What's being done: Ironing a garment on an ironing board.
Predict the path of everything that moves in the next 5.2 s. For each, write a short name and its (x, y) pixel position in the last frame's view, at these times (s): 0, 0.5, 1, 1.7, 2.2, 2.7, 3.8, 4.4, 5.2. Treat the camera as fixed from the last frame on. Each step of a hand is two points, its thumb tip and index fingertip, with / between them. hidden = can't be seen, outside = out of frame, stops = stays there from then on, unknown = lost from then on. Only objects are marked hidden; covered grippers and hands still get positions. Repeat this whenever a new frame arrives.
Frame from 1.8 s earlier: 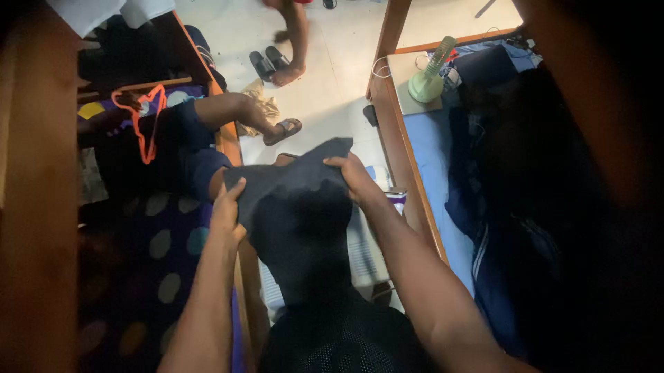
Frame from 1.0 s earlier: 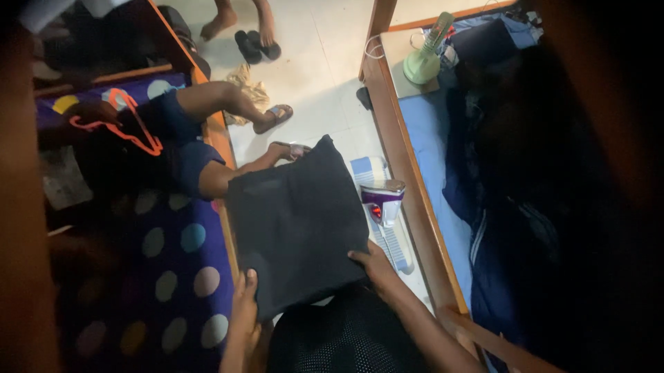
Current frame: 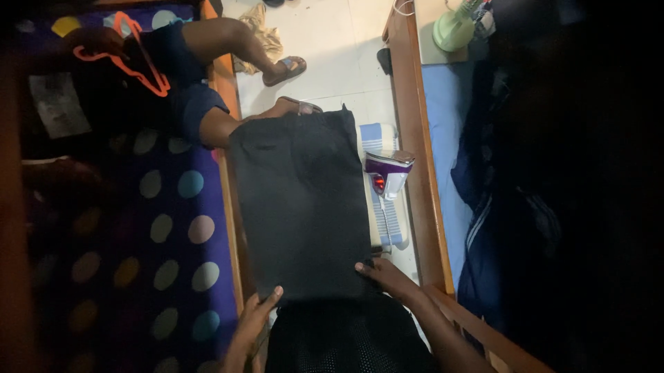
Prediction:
black trousers: (301, 205) (304, 213) (304, 218) (308, 216) (300, 193) (300, 193) (286, 205) (280, 206) (279, 209)
purple and white iron: (388, 174) (388, 174) (388, 174) (388, 174) (388, 174) (399, 173) (384, 178) (373, 176) (375, 165)
left hand: (278, 286)/(280, 299) (294, 305)/(276, 324) (297, 317)/(289, 320) (292, 335)/(289, 353) (278, 307)/(278, 306) (303, 169)/(306, 167) (338, 133)/(348, 133) (354, 137)/(358, 127) (359, 128)/(346, 131)
right hand: (356, 262)/(365, 276) (357, 287)/(376, 301) (358, 303)/(356, 313) (362, 319)/(365, 325) (369, 284)/(369, 286) (377, 197)/(407, 189) (357, 204)/(366, 207) (352, 189)/(355, 196) (351, 174)/(368, 178)

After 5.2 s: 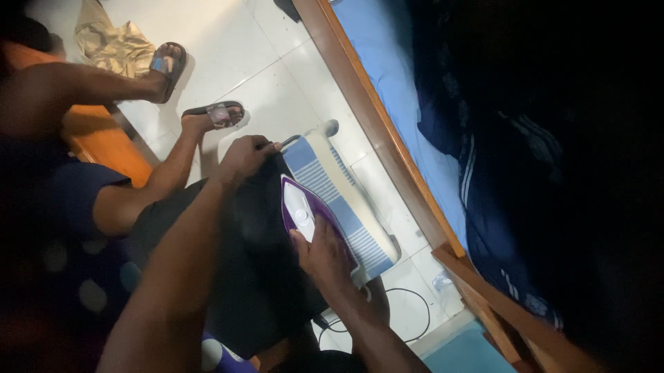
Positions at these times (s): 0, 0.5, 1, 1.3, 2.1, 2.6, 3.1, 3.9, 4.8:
black trousers: (244, 257) (249, 256) (250, 257) (251, 250) (253, 256) (254, 257) (254, 254) (259, 257) (268, 253)
purple and white iron: (314, 223) (314, 210) (313, 217) (314, 212) (313, 208) (316, 213) (310, 196) (308, 200) (309, 217)
left hand: (280, 146)/(269, 149) (279, 146)/(268, 150) (272, 143)/(264, 148) stops
right hand: (293, 231)/(317, 214) (296, 214)/(315, 204) (298, 221)/(317, 208) (299, 215)/(318, 204) (295, 209)/(315, 200) (299, 219)/(316, 209) (293, 199)/(314, 190) (290, 197)/(313, 187) (297, 213)/(314, 201)

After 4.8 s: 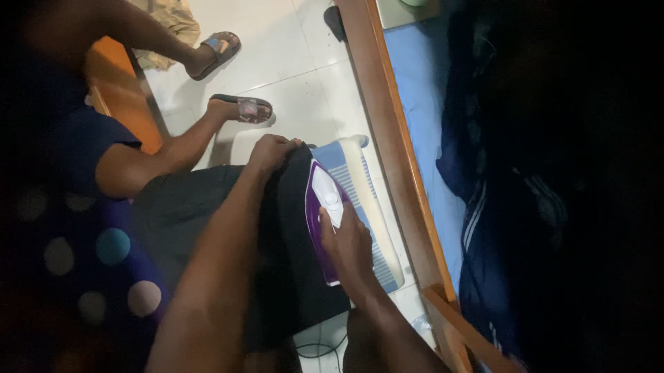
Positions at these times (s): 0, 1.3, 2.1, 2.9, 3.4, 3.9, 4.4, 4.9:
black trousers: (265, 249) (264, 252) (257, 232) stops
purple and white iron: (332, 218) (329, 219) (331, 219) (334, 231) (334, 230) (331, 222) (340, 238) (342, 232)
left hand: (298, 143)/(288, 153) (294, 140)/(286, 150) (226, 210)/(217, 196) outside (237, 364)/(234, 356) (222, 308)/(214, 305) (193, 266)/(200, 265) (181, 252)/(180, 258)
right hand: (321, 211)/(338, 204) (319, 215)/(335, 203) (346, 201)/(332, 213) (346, 214)/(344, 195) (320, 218)/(338, 194) (319, 213)/(337, 189) (331, 229)/(345, 201) (331, 224)/(349, 198)

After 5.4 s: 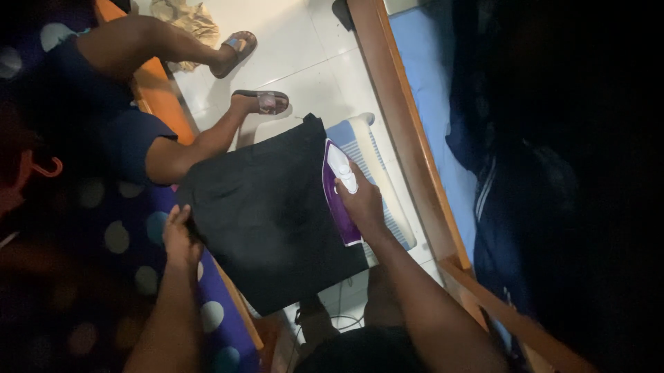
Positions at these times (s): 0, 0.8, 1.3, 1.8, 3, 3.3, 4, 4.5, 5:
black trousers: (272, 216) (272, 216) (272, 216) (272, 216) (272, 216) (272, 216) (272, 216) (272, 216) (260, 209)
purple and white iron: (347, 192) (344, 184) (317, 206) (305, 192) (305, 201) (297, 180) (326, 235) (324, 238) (314, 223)
left hand: (186, 209)/(182, 203) (164, 183)/(156, 173) (248, 264)/(223, 258) (241, 282)/(232, 279) (258, 252)/(254, 221) (257, 250)/(251, 220) (252, 197)/(251, 176) (259, 153)/(243, 137) (262, 141)/(261, 140)
right hand: (336, 182)/(352, 160) (334, 174)/(348, 154) (304, 210)/(316, 183) (287, 187)/(301, 164) (293, 194)/(309, 173) (285, 167)/(301, 147) (312, 236)/(326, 212) (307, 241)/(321, 216) (297, 227)/(313, 203)

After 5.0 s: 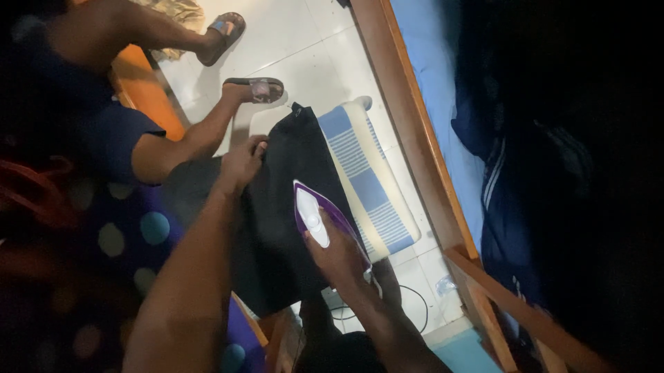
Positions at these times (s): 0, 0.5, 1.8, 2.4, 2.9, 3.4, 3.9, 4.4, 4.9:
purple and white iron: (326, 228) (317, 220) (357, 188) (344, 182) (343, 188) (339, 193) (337, 187) (335, 179) (346, 192)
left hand: (266, 142)/(265, 139) (285, 124)/(288, 106) (270, 130)/(280, 126) (290, 115)/(287, 106) (294, 121)/(291, 117) (300, 119)/(297, 110) (294, 113)/(292, 108) stops
right hand: (308, 234)/(324, 207) (296, 226)/(307, 200) (340, 189)/(351, 164) (324, 182)/(336, 155) (323, 191)/(333, 165) (318, 193)/(335, 167) (315, 185)/(331, 160) (316, 179)/(332, 154) (324, 187)/(339, 157)

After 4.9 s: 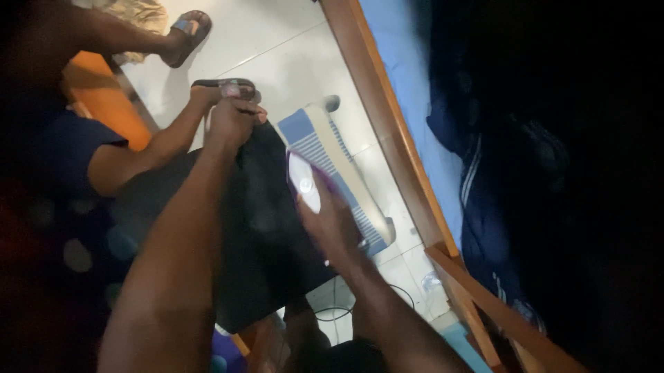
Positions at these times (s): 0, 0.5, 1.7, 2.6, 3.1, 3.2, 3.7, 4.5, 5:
black trousers: (241, 226) (241, 225) (238, 225) (232, 226) (235, 233) (233, 235) (236, 233) (228, 233) (227, 227)
purple and white iron: (320, 201) (320, 203) (344, 228) (316, 226) (307, 203) (304, 199) (305, 195) (318, 227) (335, 261)
left hand: (264, 117)/(261, 114) (260, 115)/(257, 110) (250, 154)/(255, 141) (268, 124)/(262, 117) (266, 113)/(256, 124) (265, 114)/(256, 120) (268, 119)/(255, 133) (262, 115)/(247, 128) (262, 107)/(253, 104)
right hand: (297, 198)/(311, 166) (301, 200)/(317, 173) (322, 225)/(334, 198) (293, 237)/(308, 207) (286, 208)/(302, 180) (286, 207)/(300, 179) (285, 199)/(300, 172) (297, 230)/(313, 204) (317, 271)/(334, 239)

